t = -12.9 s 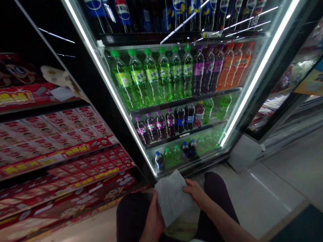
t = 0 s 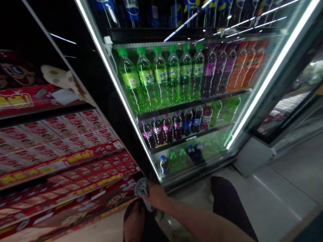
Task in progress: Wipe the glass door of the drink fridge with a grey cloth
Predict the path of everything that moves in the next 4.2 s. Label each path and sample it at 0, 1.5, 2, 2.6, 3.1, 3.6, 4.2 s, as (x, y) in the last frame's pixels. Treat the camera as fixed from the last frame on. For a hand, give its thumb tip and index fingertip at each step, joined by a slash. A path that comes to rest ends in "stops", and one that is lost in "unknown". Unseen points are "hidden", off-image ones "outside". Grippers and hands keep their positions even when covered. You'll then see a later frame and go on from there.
grey cleaning cloth: (143, 190) hidden hidden (202, 150) (165, 166) (173, 176) (185, 191)

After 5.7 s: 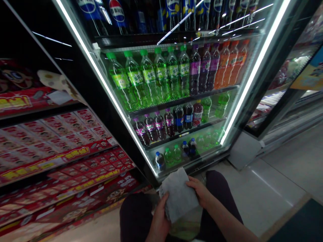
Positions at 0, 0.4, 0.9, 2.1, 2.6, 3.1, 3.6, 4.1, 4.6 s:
grey cleaning cloth: (179, 196) (174, 197) (177, 194) (168, 195) (173, 208) (163, 208) (131, 108) (140, 143) (146, 158)
left hand: (169, 193)/(172, 191) (169, 194)/(168, 189) (165, 189)/(169, 187) (164, 189)/(167, 188) (168, 204)/(174, 198) (153, 204)/(156, 195) (133, 208)/(136, 205) stops
right hand: (186, 184)/(181, 179) (182, 195)/(178, 182) (184, 193)/(181, 180) (184, 179)/(180, 182) (176, 212)/(167, 213) (166, 195)/(159, 194) (138, 115)/(122, 107) (143, 148)/(135, 145) (149, 163)/(143, 161)

